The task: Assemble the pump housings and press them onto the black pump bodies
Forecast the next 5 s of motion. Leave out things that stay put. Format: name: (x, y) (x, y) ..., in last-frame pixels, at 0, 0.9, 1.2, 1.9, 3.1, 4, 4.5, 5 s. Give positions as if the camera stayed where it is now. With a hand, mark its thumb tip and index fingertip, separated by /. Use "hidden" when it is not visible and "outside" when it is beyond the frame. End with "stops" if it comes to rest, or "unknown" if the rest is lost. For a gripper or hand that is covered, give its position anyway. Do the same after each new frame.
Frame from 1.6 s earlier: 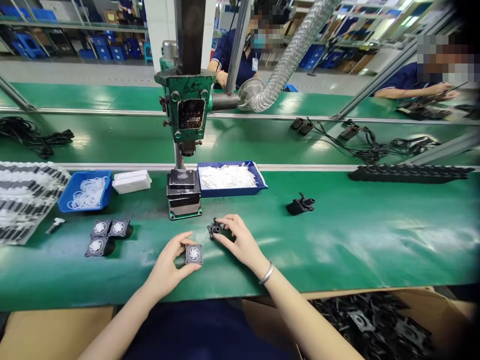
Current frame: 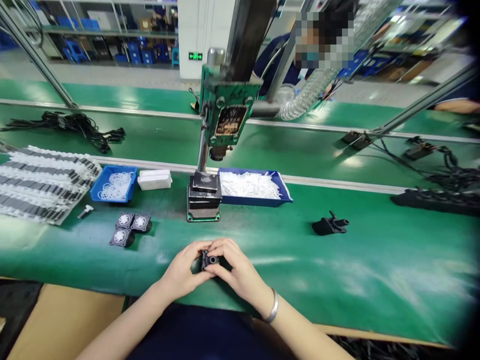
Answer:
black pump body with white impeller: (204, 261) (202, 174) (205, 174) (253, 231) (358, 203) (393, 186) (386, 188) (386, 188)
black pump housing cover: (212, 259) (204, 167) (207, 166) (260, 225) (365, 197) (400, 181) (390, 182) (390, 182)
assembled black pump: (330, 225) (330, 225) (330, 225) (330, 225) (375, 202) (413, 185) (400, 188) (400, 188)
press lever with red knob: (285, 56) (399, 97) (376, 63) outside stops
left hand: (212, 272)/(212, 247) (214, 179)/(207, 165) (215, 178)/(208, 165) (253, 233)/(255, 212) unknown

